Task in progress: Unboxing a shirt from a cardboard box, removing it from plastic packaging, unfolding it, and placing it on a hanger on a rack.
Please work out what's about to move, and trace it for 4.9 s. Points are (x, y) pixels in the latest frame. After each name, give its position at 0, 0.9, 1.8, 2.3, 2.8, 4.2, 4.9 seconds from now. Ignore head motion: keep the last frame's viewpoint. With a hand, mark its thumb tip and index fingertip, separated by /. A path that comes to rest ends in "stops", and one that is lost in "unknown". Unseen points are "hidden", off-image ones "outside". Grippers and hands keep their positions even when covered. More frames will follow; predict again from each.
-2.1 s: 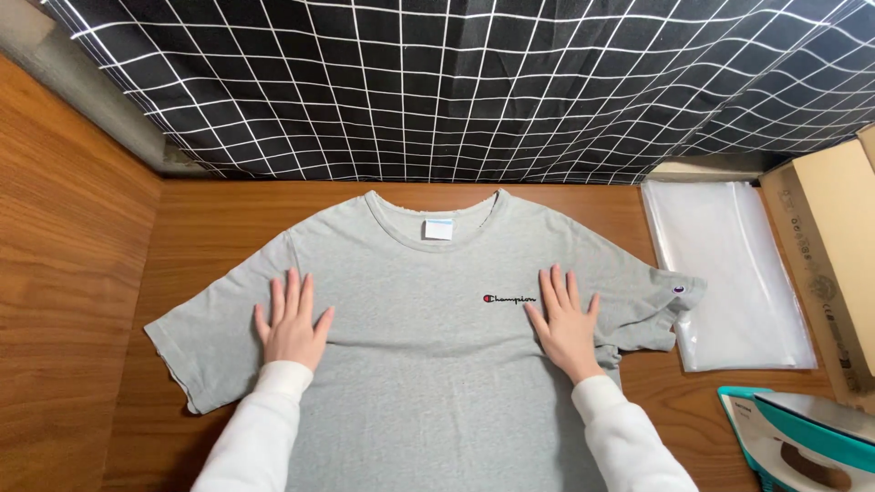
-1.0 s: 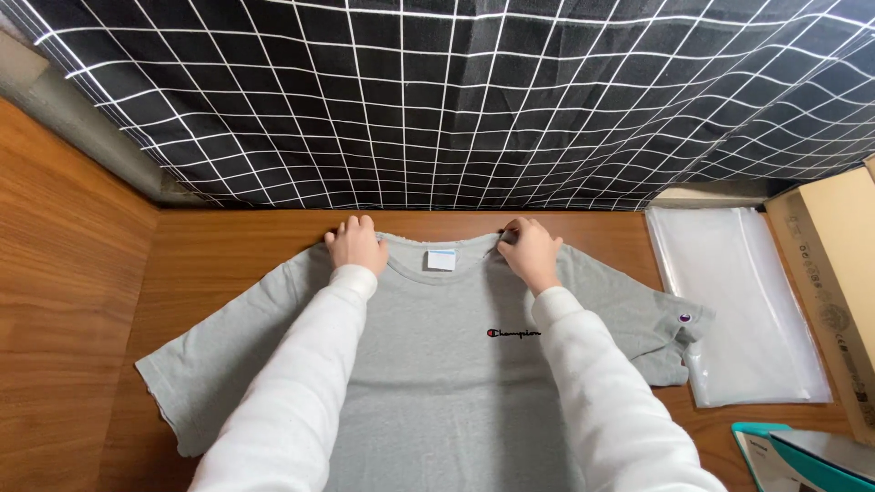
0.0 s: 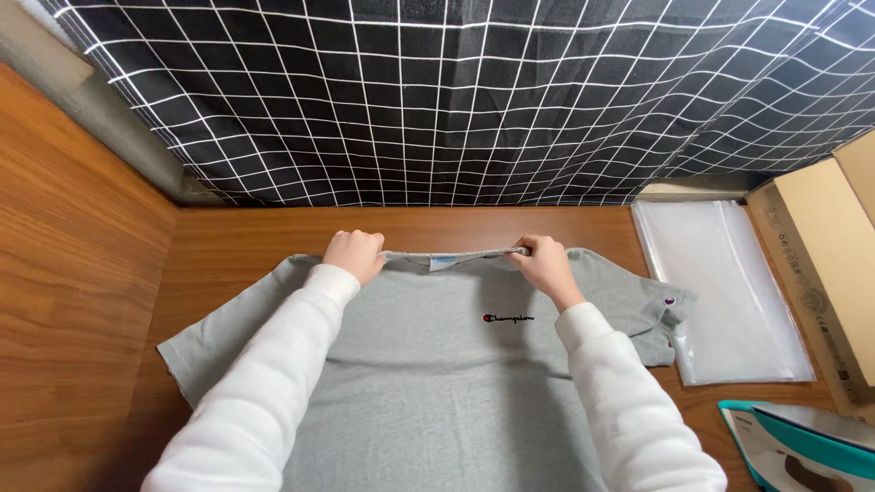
gray Champion t-shirt: (437, 366) outside outside outside outside outside outside
left hand: (382, 259)/(371, 259) (421, 324)/(418, 325) outside outside outside outside outside
right hand: (511, 259)/(510, 254) (710, 479)/(712, 488) outside outside unknown

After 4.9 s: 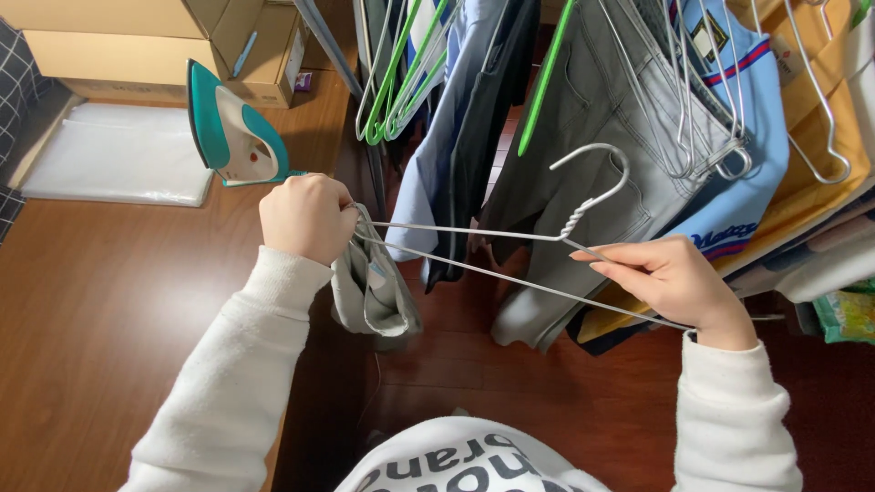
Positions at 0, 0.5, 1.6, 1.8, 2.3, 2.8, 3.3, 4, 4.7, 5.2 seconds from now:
gray Champion t-shirt: (372, 287) (382, 294) (382, 288) (385, 293) (386, 303) (372, 318) (361, 304) (387, 303) (393, 311) (427, 315)
white wire hanger: (547, 253) (526, 248) (508, 241) (497, 247) (468, 265) (454, 275) (457, 267) (442, 217) (381, 267) (374, 292)
left hand: (339, 214)/(345, 215) (347, 217)/(341, 225) (368, 222)/(373, 222) (385, 223)/(381, 232) (416, 249)/(421, 253) (418, 254)/(424, 257) (434, 255)/(424, 257) (409, 213)/(402, 225) (346, 266)/(348, 275) (341, 296)/(339, 304)
right hand: (601, 270)/(581, 254) (578, 262)/(563, 241) (561, 244)/(548, 231) (546, 236)/(520, 232) (502, 257)/(487, 255) (485, 278)/(477, 266) (489, 265)/(480, 254) (445, 300)/(467, 281) (515, 264)/(519, 275) (551, 241)/(560, 257)

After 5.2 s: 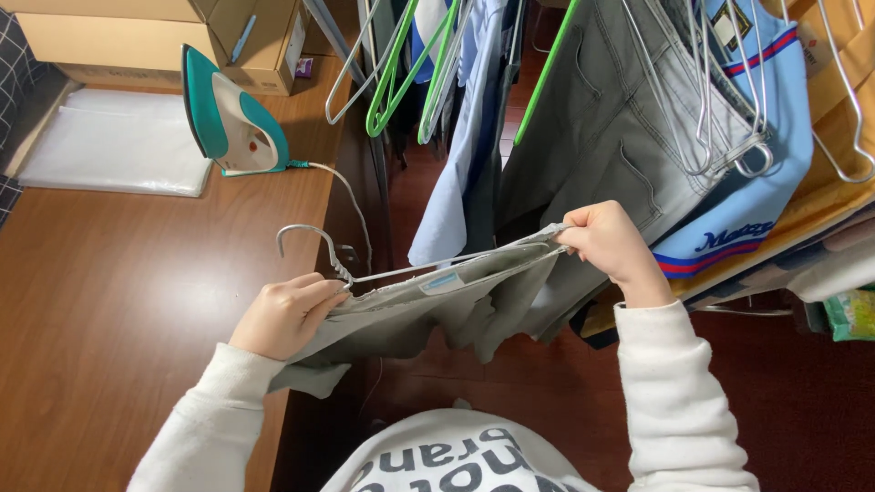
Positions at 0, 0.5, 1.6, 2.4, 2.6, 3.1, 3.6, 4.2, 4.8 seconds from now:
gray Champion t-shirt: (431, 312) (454, 314) (457, 303) (462, 319) (471, 312) (503, 323) (580, 353) (678, 357) (620, 226)
white wire hanger: (376, 287) (409, 287) (449, 275) (520, 255) (521, 258) (535, 272) (644, 290) (752, 258) (666, 56)
green plastic hanger: (544, 71) (544, 71) (544, 71) (544, 71) (544, 71) (544, 71) (544, 71) outside outside
left hand: (342, 291)/(341, 299) (383, 292)/(384, 294) (426, 275)/(421, 280) (369, 255)/(353, 270) (388, 263)/(358, 277) (422, 271)/(368, 273) (513, 244)/(491, 239) (562, 90)/(529, 109) (504, 87)/(497, 106)
right hand: (559, 237)/(568, 253) (548, 247)/(554, 264) (514, 256)/(529, 274) (580, 251)/(595, 277) (577, 250)/(594, 278) (643, 295)/(673, 313) (755, 348)/(805, 369) (858, 368)/outside (690, 149)/(680, 176)

